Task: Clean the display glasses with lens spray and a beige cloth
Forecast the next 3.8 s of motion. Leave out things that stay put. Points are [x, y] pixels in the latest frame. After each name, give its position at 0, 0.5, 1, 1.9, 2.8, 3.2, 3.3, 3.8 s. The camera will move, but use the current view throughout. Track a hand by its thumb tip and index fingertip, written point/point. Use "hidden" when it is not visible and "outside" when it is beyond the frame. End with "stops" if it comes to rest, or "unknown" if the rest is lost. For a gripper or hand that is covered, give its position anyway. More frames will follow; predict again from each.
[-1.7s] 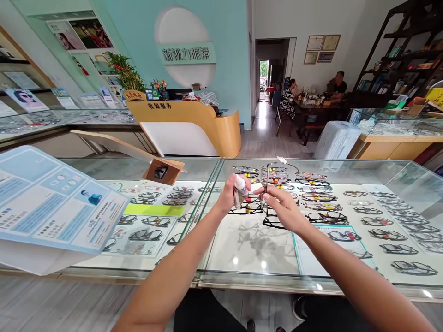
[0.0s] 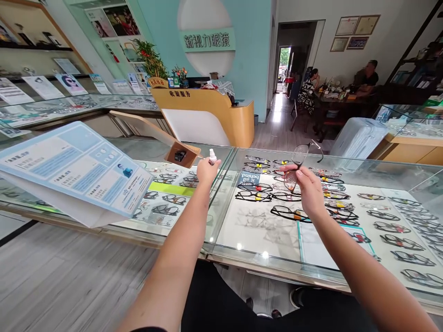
thin dark-framed glasses with white tag: [298, 168] [312, 161] [301, 168] [287, 171] stops
beige cleaning cloth: hidden hidden [255, 170] [270, 187] [267, 185] [273, 190] [277, 189] [275, 194]
left hand: [219, 161]/[215, 165] [200, 149]/[199, 151] [256, 158]/[259, 164] [270, 170]/[267, 172] [274, 182]/[266, 187] [276, 185]/[272, 191] [273, 181]/[276, 189] [283, 186]/[279, 181]
right hand: [295, 170]/[285, 170] [308, 166]/[297, 165] [297, 173]/[284, 172] [283, 176]/[276, 183] [286, 177]/[279, 181] [286, 177]/[282, 185] [286, 177]/[283, 187] [285, 178]/[274, 179]

